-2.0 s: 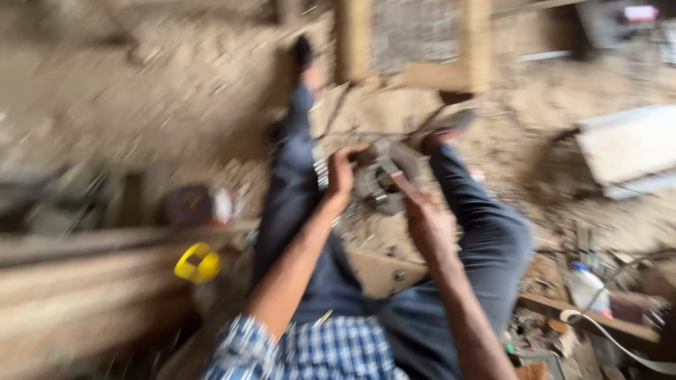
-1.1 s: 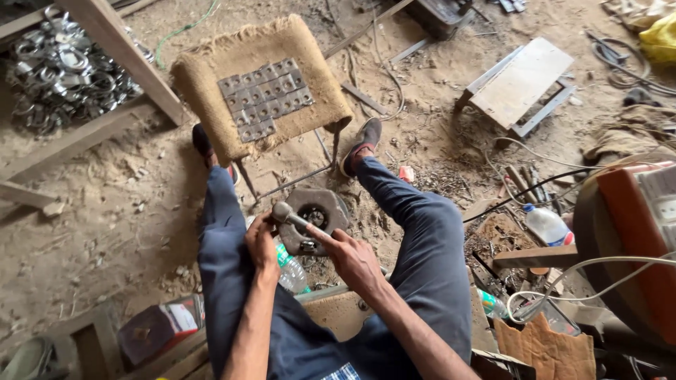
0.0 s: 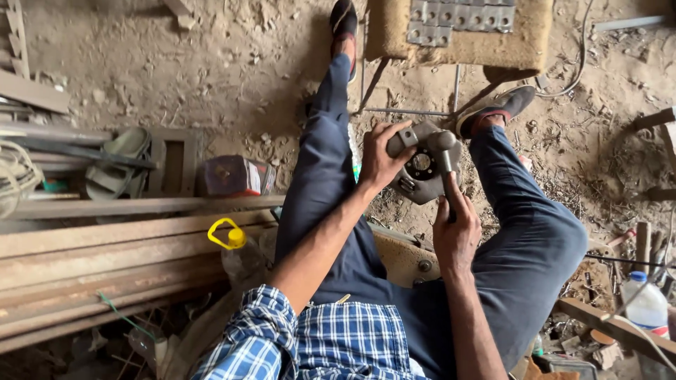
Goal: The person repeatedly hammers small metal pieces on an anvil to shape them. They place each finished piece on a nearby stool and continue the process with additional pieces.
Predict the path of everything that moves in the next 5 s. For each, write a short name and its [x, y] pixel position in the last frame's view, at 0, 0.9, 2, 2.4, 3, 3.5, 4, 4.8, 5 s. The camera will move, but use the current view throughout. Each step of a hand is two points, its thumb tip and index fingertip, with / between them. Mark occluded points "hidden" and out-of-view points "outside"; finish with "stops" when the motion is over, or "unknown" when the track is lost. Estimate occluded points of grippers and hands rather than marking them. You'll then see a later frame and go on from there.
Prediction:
ball-peen hammer: [448, 172] [426, 159] [424, 159] [445, 158] [429, 163] [427, 162] [443, 171] [442, 181] [442, 179]
left hand: [416, 149]/[408, 122] [380, 122]/[397, 119] [377, 121]/[400, 123] [376, 121]/[396, 121] [375, 121]/[399, 124] [388, 121]/[401, 130] [397, 132]/[397, 126] [394, 130]/[382, 129] [384, 128]/[376, 137]
right hand: [443, 200]/[452, 173] [430, 186]/[433, 159] [430, 188]/[433, 160] [440, 188]/[452, 160] [430, 189]/[439, 161] [430, 192]/[433, 162] [445, 200]/[451, 173] [445, 211]/[450, 181] [445, 210]/[449, 181]

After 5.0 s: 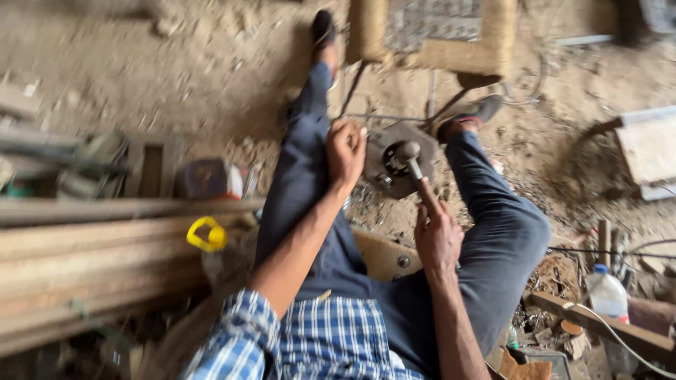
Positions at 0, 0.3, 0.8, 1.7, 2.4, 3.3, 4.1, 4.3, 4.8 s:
ball-peen hammer: [418, 176] [422, 179] [420, 177] [422, 178] [428, 155] [416, 181] [418, 178] [418, 177] [425, 177]
small metal plate with hole: [378, 140] [378, 140] [378, 140] [378, 140] [385, 136] [383, 137] [422, 67] [413, 59] [427, 55]
left hand: [364, 129]/[355, 138] [366, 128]/[356, 144] [359, 123]/[347, 147] [392, 148]/[381, 125] [358, 129]/[374, 124] [378, 134]/[377, 127] [419, 85]/[418, 83] [428, 54]/[424, 52] [426, 56]/[420, 56]
right hand: [422, 206]/[425, 178] [423, 207]/[430, 178] [424, 207]/[430, 177] [426, 209]/[432, 177] [426, 182]/[435, 156] [420, 206]/[447, 175] [420, 208]/[432, 181] [421, 208]/[431, 180] [424, 209]/[437, 179]

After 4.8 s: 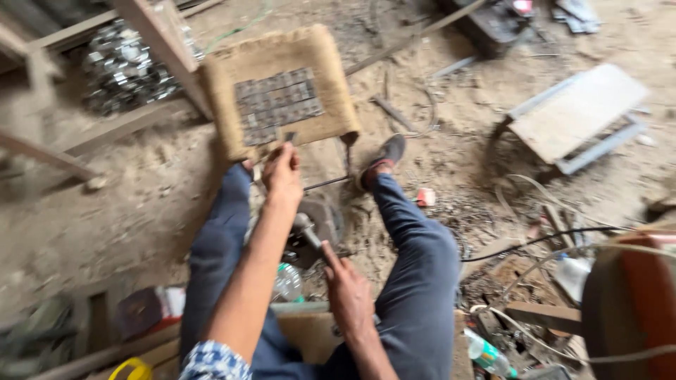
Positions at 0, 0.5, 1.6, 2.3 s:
left hand: [287, 138]/[284, 140] [287, 144]/[276, 149] [286, 133]/[287, 139] [274, 164]/[279, 169]

